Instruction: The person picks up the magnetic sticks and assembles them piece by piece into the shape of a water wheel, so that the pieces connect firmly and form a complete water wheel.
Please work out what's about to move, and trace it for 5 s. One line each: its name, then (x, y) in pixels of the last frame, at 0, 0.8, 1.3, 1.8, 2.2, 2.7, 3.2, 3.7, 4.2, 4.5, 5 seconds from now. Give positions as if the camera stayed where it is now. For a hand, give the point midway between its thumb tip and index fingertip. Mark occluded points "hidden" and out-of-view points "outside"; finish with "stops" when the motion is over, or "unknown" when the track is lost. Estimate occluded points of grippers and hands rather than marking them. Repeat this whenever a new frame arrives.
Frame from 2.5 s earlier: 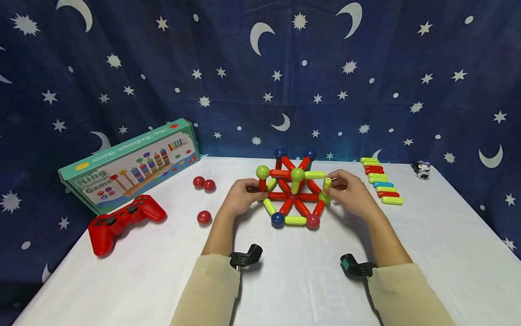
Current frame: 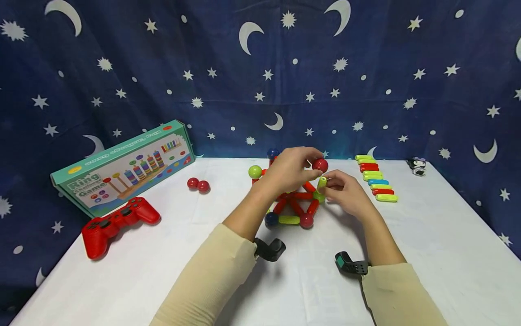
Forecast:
lime green magnetic stick: (322, 185) (321, 185) (321, 186) (321, 187) (321, 187) (322, 190) (321, 207) (300, 214) (299, 215) (291, 216) (272, 209)
red magnetic ball: (320, 166) (326, 175) (325, 175) (325, 177) (325, 177) (326, 178) (325, 195) (303, 202) (303, 202) (292, 202) (273, 196)
left hand: (323, 165) (330, 175) (326, 175) (258, 146) (247, 174) (267, 211) (267, 200) (257, 202) (272, 226) (271, 217) (264, 205)
right hand: (322, 185) (323, 186) (321, 188) (319, 193) (319, 196) (321, 201) (323, 220) (329, 211) (325, 204) (325, 211) (330, 208)

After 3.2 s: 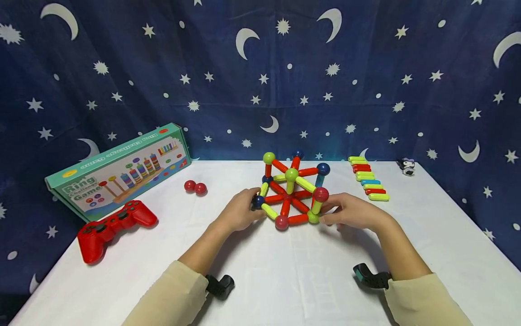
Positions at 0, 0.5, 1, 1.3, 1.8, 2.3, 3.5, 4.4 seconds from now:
lime green magnetic stick: (317, 206) (296, 214) (296, 215) (288, 216) (269, 210) (261, 199) (257, 182) (257, 182)
red magnetic ball: (321, 195) (299, 202) (299, 202) (289, 202) (270, 196) (261, 186) (257, 170) (256, 170)
left hand: (264, 201) (255, 203) (270, 226) (268, 218) (261, 206) (261, 201) (258, 189) (254, 185)
right hand: (319, 219) (325, 210) (321, 204) (321, 210) (325, 208) (323, 204) (321, 196) (324, 191)

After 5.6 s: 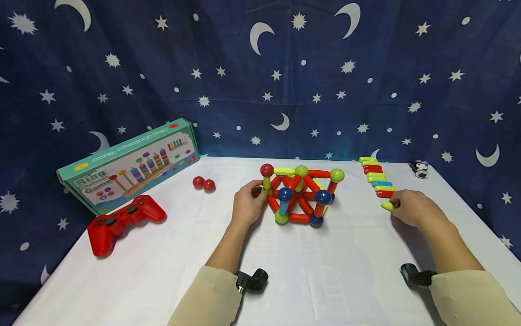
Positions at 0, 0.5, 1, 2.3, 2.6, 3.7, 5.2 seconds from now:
lime green magnetic stick: (388, 206) (350, 171) (277, 173) (276, 182) stops
red magnetic stick: (385, 194) (385, 194) (385, 194) (381, 194) (383, 196) (303, 194) (306, 196)
right hand: (398, 211) (348, 173) (276, 174) (390, 191) (394, 203) (309, 199) (390, 192)

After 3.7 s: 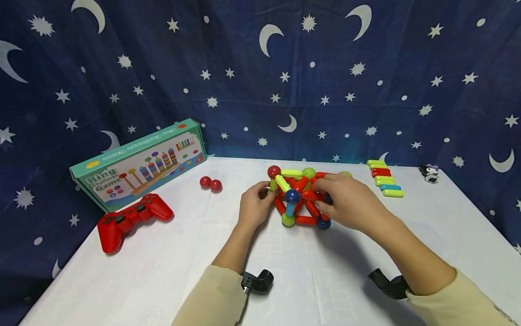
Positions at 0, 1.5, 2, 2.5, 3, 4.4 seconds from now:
lime green magnetic stick: (393, 193) (392, 192) (371, 196) (348, 190) (341, 192) (339, 187)
left hand: (276, 188) (277, 188) (277, 188) (277, 188) (276, 188) (277, 165)
right hand: (316, 201) (399, 196) (374, 201) (351, 194) (346, 194) (348, 163)

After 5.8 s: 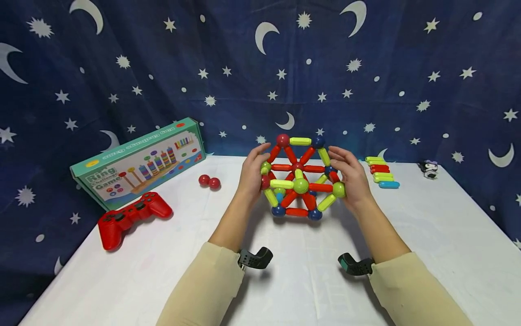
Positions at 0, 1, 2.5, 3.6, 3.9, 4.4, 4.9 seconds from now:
red magnetic ball: (266, 182) (265, 195) stops
light blue magnetic stick: (389, 185) (389, 185) (372, 189) (290, 182) stops
left hand: (271, 149) (267, 168) stops
right hand: (333, 153) (336, 165) (377, 193) (291, 186) (291, 188) (298, 185) (379, 175)

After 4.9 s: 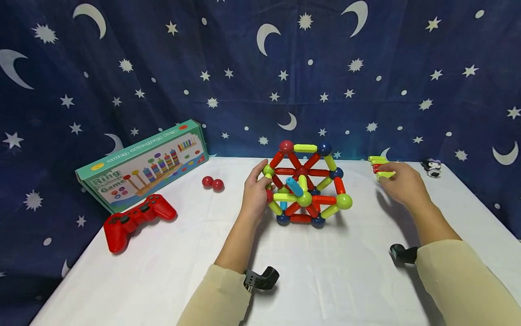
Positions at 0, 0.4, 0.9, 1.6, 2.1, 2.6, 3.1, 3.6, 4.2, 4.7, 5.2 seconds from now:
lime green magnetic stick: (386, 175) (385, 184) (372, 178) (335, 177) (318, 187) (318, 188) (319, 188) (320, 188) (319, 189) (315, 187) (313, 191)
red magnetic ball: (218, 185) (218, 185) (218, 185) (218, 185) (218, 185) (218, 185) (218, 185) (219, 185) (237, 179) (303, 159) (321, 172)
left hand: (271, 169) (271, 169) (270, 170) (271, 169) (270, 169) (270, 170) (265, 169) (216, 179) (240, 177) (300, 157) (322, 172)
right hand: (382, 175) (392, 187) (371, 180) (333, 179) (316, 193) (318, 194) (321, 190) stops

